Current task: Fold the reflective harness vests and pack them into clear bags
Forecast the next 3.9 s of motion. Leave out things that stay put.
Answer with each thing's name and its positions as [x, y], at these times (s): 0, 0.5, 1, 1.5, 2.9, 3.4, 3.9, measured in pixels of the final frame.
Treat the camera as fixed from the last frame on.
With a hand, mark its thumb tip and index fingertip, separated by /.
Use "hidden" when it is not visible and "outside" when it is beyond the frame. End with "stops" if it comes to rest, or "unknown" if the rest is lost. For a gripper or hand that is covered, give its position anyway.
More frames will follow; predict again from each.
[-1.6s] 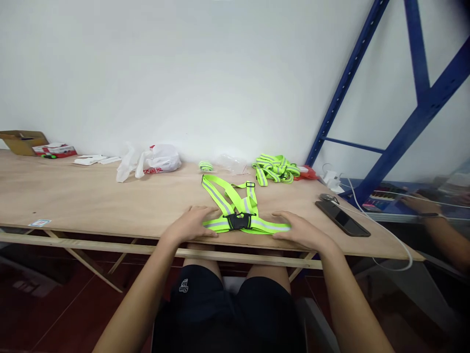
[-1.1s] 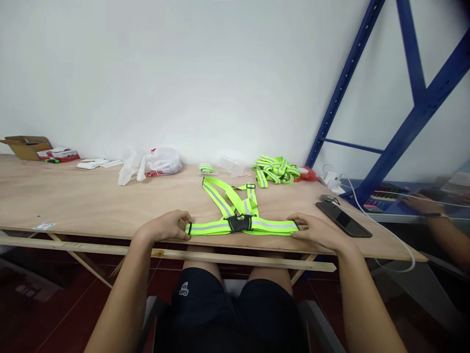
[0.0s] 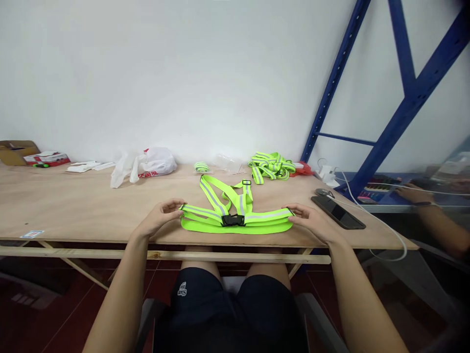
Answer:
left hand: [185, 212]/[186, 203] [184, 219]/[186, 213] [176, 230]/[181, 220] [221, 236]/[222, 218] [239, 238]/[243, 227] stops
right hand: [287, 218]/[282, 210] [283, 224]/[279, 215] [287, 227]/[281, 216] [270, 229]/[270, 208] [269, 234]/[263, 230] [267, 230]/[263, 230] [266, 228]/[263, 232]

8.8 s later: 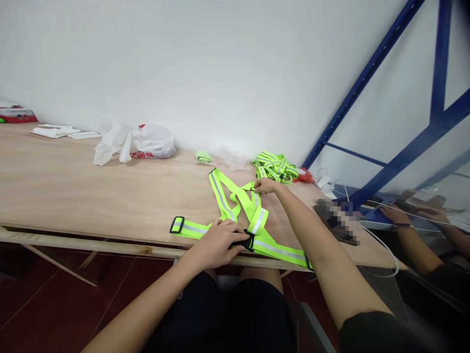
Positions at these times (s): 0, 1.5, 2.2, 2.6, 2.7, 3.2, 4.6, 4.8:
right hand: [252, 195]/[258, 194] [255, 184]/[254, 182] [242, 176]/[240, 172] [226, 201]/[227, 193] [225, 201]/[226, 191] [221, 193]/[224, 183] unknown

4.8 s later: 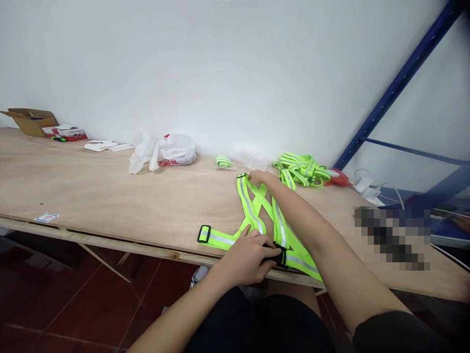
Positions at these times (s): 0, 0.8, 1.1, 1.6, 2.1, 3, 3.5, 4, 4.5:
neon green reflective harness vest: [264, 224] [264, 223] [265, 222] [267, 221] [276, 237] [278, 221] [271, 225] [273, 223] [281, 224]
left hand: [276, 264]/[283, 255] [275, 263]/[282, 256] [275, 262]/[281, 258] [274, 260]/[283, 255] [245, 249]/[252, 228] [213, 233]/[212, 219] [211, 243]/[213, 227] [219, 233]/[218, 219] [280, 207]/[272, 197]
right hand: [251, 181]/[249, 180] [246, 173]/[242, 172] [248, 170]/[243, 169] [251, 176]/[247, 173] [374, 281]/[360, 250] [354, 248]/[337, 233] [339, 256]/[323, 245] [275, 260]/[268, 242] [268, 267]/[263, 242]

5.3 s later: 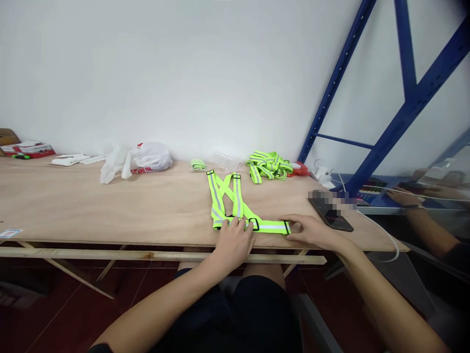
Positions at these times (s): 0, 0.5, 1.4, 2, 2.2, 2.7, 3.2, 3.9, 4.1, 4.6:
neon green reflective harness vest: [232, 210] [228, 206] [222, 199] [225, 202] [226, 206] [229, 213] [229, 212] [230, 207] [230, 207] [227, 203]
left hand: [253, 238]/[253, 225] [249, 243]/[244, 237] [219, 226]/[224, 220] [230, 233]/[224, 224] [231, 242]/[223, 231] [223, 247]/[226, 240] [223, 246]/[225, 242] [229, 221]/[225, 222] [229, 212]/[225, 217] [226, 217]/[222, 217]
right hand: [286, 234]/[277, 220] [251, 206]/[246, 192] [216, 203]/[209, 202] [234, 231]/[228, 218] [233, 239]/[229, 226] [236, 245]/[235, 235] [237, 245]/[234, 234] [239, 221]/[237, 218] [237, 213]/[236, 215] [238, 214]/[235, 210]

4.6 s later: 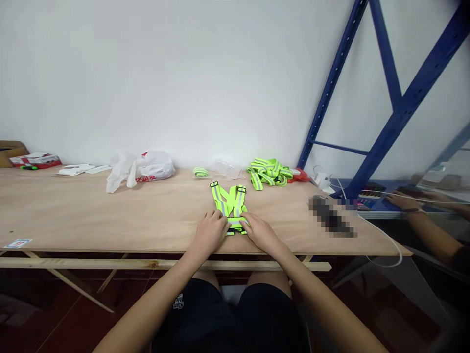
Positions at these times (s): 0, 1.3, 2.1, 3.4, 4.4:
neon green reflective harness vest: [231, 210] [234, 213] [236, 214] [236, 224] [238, 224]
left hand: [230, 223]/[226, 223] [229, 213]/[224, 213] [234, 220]/[230, 222] [241, 234]/[232, 228] [244, 236]/[239, 221]
right hand: [242, 221]/[239, 217] [244, 219]/[246, 214] [235, 237]/[237, 219] [241, 253]/[241, 232] [244, 255]/[241, 231]

